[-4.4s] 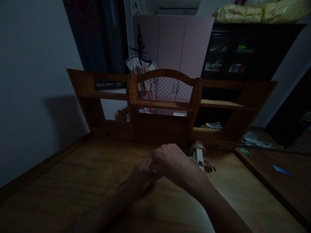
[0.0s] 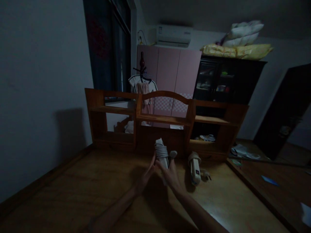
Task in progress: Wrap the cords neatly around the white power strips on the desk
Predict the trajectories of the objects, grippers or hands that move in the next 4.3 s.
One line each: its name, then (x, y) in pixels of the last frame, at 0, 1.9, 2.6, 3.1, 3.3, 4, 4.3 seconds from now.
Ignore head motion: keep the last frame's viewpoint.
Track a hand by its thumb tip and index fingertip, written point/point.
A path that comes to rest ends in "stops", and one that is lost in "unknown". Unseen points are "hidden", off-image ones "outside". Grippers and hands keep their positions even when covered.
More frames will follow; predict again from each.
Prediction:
white and blue power strip with grey cord: (163, 159) (175, 189) (196, 201) (179, 206) (181, 206) (224, 178) (228, 169)
left hand: (153, 165)/(156, 155) (167, 187)/(165, 167) (168, 199)/(166, 173) (169, 206)/(163, 170) (168, 211)/(164, 170) (166, 186)/(161, 159) (164, 175)/(161, 158)

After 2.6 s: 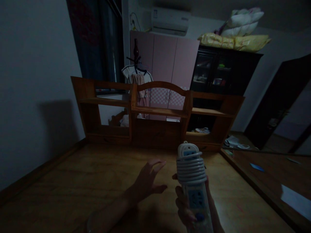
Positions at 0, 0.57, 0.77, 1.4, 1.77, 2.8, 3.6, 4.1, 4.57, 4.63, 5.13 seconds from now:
white and blue power strip with grey cord: (194, 188) (177, 194) (178, 193) (220, 165) (223, 157) hidden (222, 154) (221, 154) (230, 162) stops
left hand: (166, 187)/(163, 163) (167, 194)/(160, 160) (166, 198)/(161, 160) (164, 176)/(158, 150) (162, 165)/(158, 149) (161, 161)/(157, 149) (203, 159)/(197, 148) (209, 168)/(208, 152) (209, 174)/(209, 154) (208, 174)/(209, 153) (206, 169)/(209, 156)
right hand: (202, 176)/(176, 179) (183, 185)/(168, 208) (185, 185)/(168, 205) (220, 170)/(219, 167) (222, 161)/(230, 160) unknown

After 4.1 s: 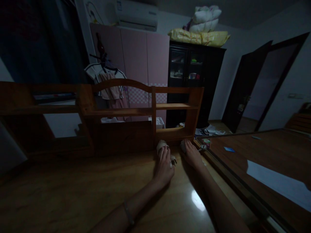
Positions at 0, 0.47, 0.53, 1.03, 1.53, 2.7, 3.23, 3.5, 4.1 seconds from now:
white and blue power strip with grey cord: (186, 148) (191, 155) stops
cream power strip with red switch: (163, 151) (164, 153) (164, 154) (165, 154) (167, 152) (173, 148) (166, 148) (168, 148) (164, 156)
left hand: (171, 165)/(170, 149) (172, 172)/(173, 150) (171, 171)/(173, 149) (169, 167)/(173, 151) (172, 165)/(175, 151) (179, 165)/(181, 153) (168, 171)/(170, 149) (168, 175)/(172, 151) (170, 176)/(168, 154)
right hand: (182, 153)/(184, 140) (176, 163)/(170, 154) (175, 164)/(169, 153) (172, 160)/(169, 156) (174, 157)/(172, 153) unknown

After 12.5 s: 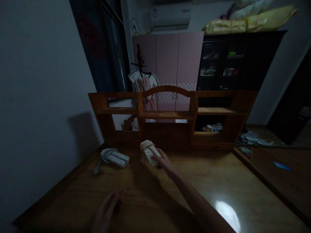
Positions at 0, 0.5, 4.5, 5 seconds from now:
white and blue power strip with grey cord: (115, 158) (115, 158) (114, 155) (119, 148)
cream power strip with red switch: (151, 153) (124, 149) (137, 143) (137, 143)
left hand: (119, 196)/(121, 193) (117, 194)/(121, 192) (130, 152)/(114, 149) unknown
right hand: (154, 157)/(154, 149) (135, 154)/(128, 146) (196, 162)/(199, 171) (199, 162)/(202, 171)

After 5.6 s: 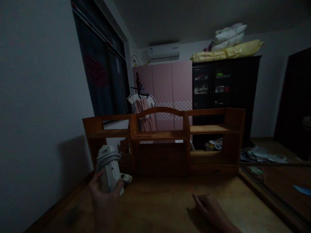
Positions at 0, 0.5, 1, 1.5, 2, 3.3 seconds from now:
white and blue power strip with grey cord: (110, 170) (155, 169) (181, 192) (179, 195) (173, 199) (180, 201)
left hand: (121, 178)/(103, 173) (156, 186)/(155, 178) (169, 211)/(178, 206) (171, 218)/(178, 196) (172, 206)/(165, 182) (176, 222)/(173, 189)
right hand: (195, 197)/(200, 211) (196, 195)/(202, 209) (192, 200)/(192, 203) (191, 201)/(189, 193) (189, 197)/(186, 188) (203, 181)/(203, 186)

